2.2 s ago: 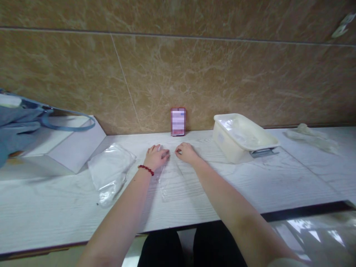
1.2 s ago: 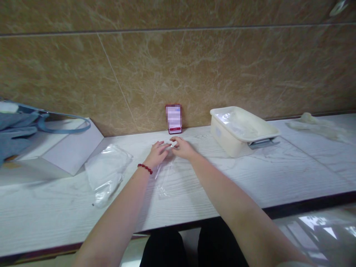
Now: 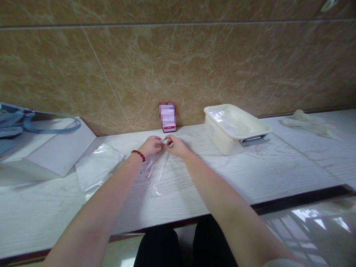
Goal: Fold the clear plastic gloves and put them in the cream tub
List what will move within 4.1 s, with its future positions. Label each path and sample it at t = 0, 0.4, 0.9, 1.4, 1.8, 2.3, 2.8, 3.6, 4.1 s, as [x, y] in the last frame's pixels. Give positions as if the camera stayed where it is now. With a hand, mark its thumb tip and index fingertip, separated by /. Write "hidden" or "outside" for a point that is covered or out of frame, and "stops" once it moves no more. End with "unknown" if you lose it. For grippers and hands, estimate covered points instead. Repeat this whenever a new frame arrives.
left hand: [162, 147]/[164, 147] [164, 138]/[166, 137] [161, 135]/[161, 134] [166, 137]/[166, 132] [162, 138]/[166, 134] [158, 132]/[158, 131] [158, 133]/[160, 132] [159, 144]/[162, 142] [162, 144]/[163, 145]
right hand: [168, 147]/[165, 140] [170, 145]/[167, 138] [171, 144]/[168, 137] [171, 144]/[168, 137] [172, 143]/[169, 135] [177, 138]/[174, 132] [171, 147]/[165, 149] [173, 143]/[169, 140] [174, 142]/[169, 141]

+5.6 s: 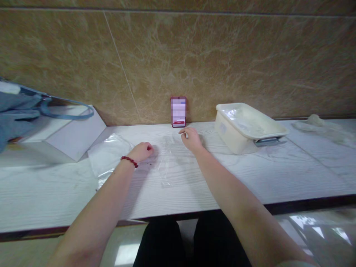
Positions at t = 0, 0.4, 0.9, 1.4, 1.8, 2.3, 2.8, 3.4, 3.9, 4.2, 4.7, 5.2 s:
clear plastic glove: [175, 159] [174, 163] [173, 164] [174, 163] [177, 163] [178, 164] [178, 164] [178, 163] [180, 159] [181, 159] [182, 159] [184, 159]
left hand: [153, 150]/[152, 152] [150, 151]/[150, 146] [153, 147]/[151, 143] [161, 144]/[159, 143] [161, 156]/[163, 150] [167, 163]/[168, 154] [166, 167]/[167, 154] [161, 168]/[164, 153] [162, 161]/[165, 146] [164, 157]/[165, 144] [170, 146]/[170, 141] [188, 147]/[187, 149]
right hand: [184, 134]/[179, 134] [171, 156]/[164, 160] [169, 156]/[162, 156] [169, 153]/[162, 149] [176, 156]/[173, 158] [179, 156]/[174, 158] [174, 158]/[170, 154] [181, 159]/[179, 153] [199, 138]/[205, 136] [199, 142]/[200, 142] [195, 146]/[192, 137] [191, 151]/[187, 142]

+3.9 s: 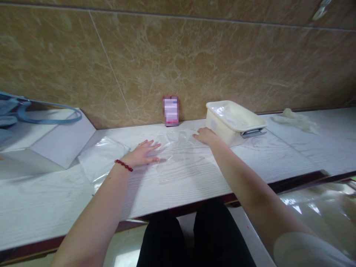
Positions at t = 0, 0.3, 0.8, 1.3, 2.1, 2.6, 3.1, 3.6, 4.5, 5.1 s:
clear plastic glove: [176, 156] [177, 156] [178, 157] [180, 156] [180, 155] [180, 155] [177, 157] [180, 155] [181, 156] [177, 144]
left hand: [159, 160]/[160, 146] [161, 156]/[160, 144] [166, 145]/[165, 140] [183, 144]/[182, 147] [180, 146]/[179, 145] [177, 146]/[176, 147] [165, 138]/[163, 136] [162, 184]/[168, 180] [167, 185]/[170, 181] [164, 137]/[164, 138]
right hand: [193, 135]/[198, 133] [193, 139]/[193, 139] [189, 143]/[186, 135] [186, 148]/[182, 140] [189, 146]/[185, 143] [191, 148]/[187, 143] [194, 147]/[188, 142] [196, 148]/[192, 149] [203, 176]/[199, 175] [189, 132]/[189, 132]

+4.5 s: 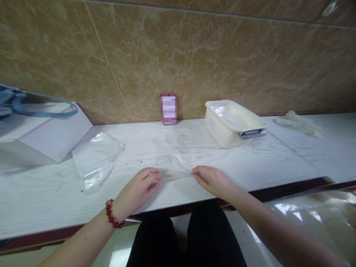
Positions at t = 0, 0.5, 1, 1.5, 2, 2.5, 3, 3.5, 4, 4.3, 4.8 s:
clear plastic glove: [175, 155] [172, 142] [174, 144] [171, 143] [170, 143] [170, 142] [174, 141] [175, 141] [176, 142] [172, 143] [169, 143]
left hand: [158, 185]/[161, 180] [159, 135]/[159, 136] [162, 140]/[163, 136] [158, 141]/[159, 138] [150, 135]/[150, 132] [156, 135]/[155, 131] [171, 149]/[169, 139] [172, 150]/[168, 139] unknown
right hand: [197, 176]/[192, 176] [185, 130]/[186, 131] [181, 132]/[184, 131] [184, 136]/[183, 132] [181, 136]/[180, 137] [178, 139]/[180, 133] [182, 141]/[184, 132] [186, 143]/[187, 134] [189, 142]/[187, 138] [174, 141]/[174, 135] [174, 141]/[179, 133]

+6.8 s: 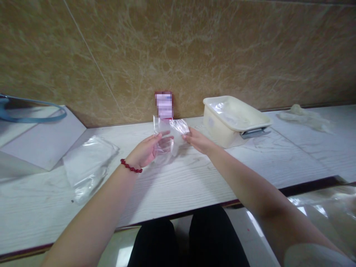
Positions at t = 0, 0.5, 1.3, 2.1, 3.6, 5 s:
clear plastic glove: [170, 139] [164, 144] [164, 141] [164, 145] [167, 146] [170, 139]
left hand: [163, 134]/[170, 132] [157, 134]/[163, 132] [156, 133]/[163, 129] [154, 134]/[163, 130] [150, 134]/[152, 135] [165, 148]/[164, 134]
right hand: [180, 136]/[179, 128] [180, 138]/[184, 132] [177, 141]/[180, 142] [177, 137]/[173, 143] [182, 140]/[183, 138] [179, 137]/[179, 137]

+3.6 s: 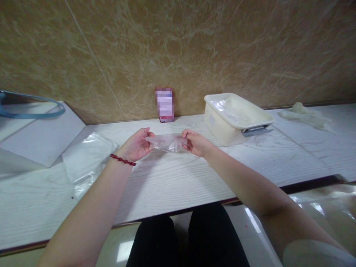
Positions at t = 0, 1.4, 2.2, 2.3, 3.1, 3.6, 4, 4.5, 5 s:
clear plastic glove: [167, 143] [171, 136] [172, 136] [173, 135] [242, 95] [247, 112] [246, 113] [245, 116] [245, 116]
left hand: [150, 131]/[152, 132] [166, 145]/[164, 131] [169, 145]/[166, 126] [169, 145]/[166, 126] [230, 105]/[229, 91] [237, 122]/[234, 115] [233, 113]/[232, 109] [173, 150]/[175, 145] [79, 191]/[82, 181]
right hand: [182, 137]/[184, 136] [180, 134]/[179, 135] [179, 134]/[181, 134] [180, 134]/[182, 133] [250, 89]/[252, 87] [249, 113]/[254, 115] [264, 110]/[262, 106] [262, 110]/[256, 110] [186, 159]/[182, 159]

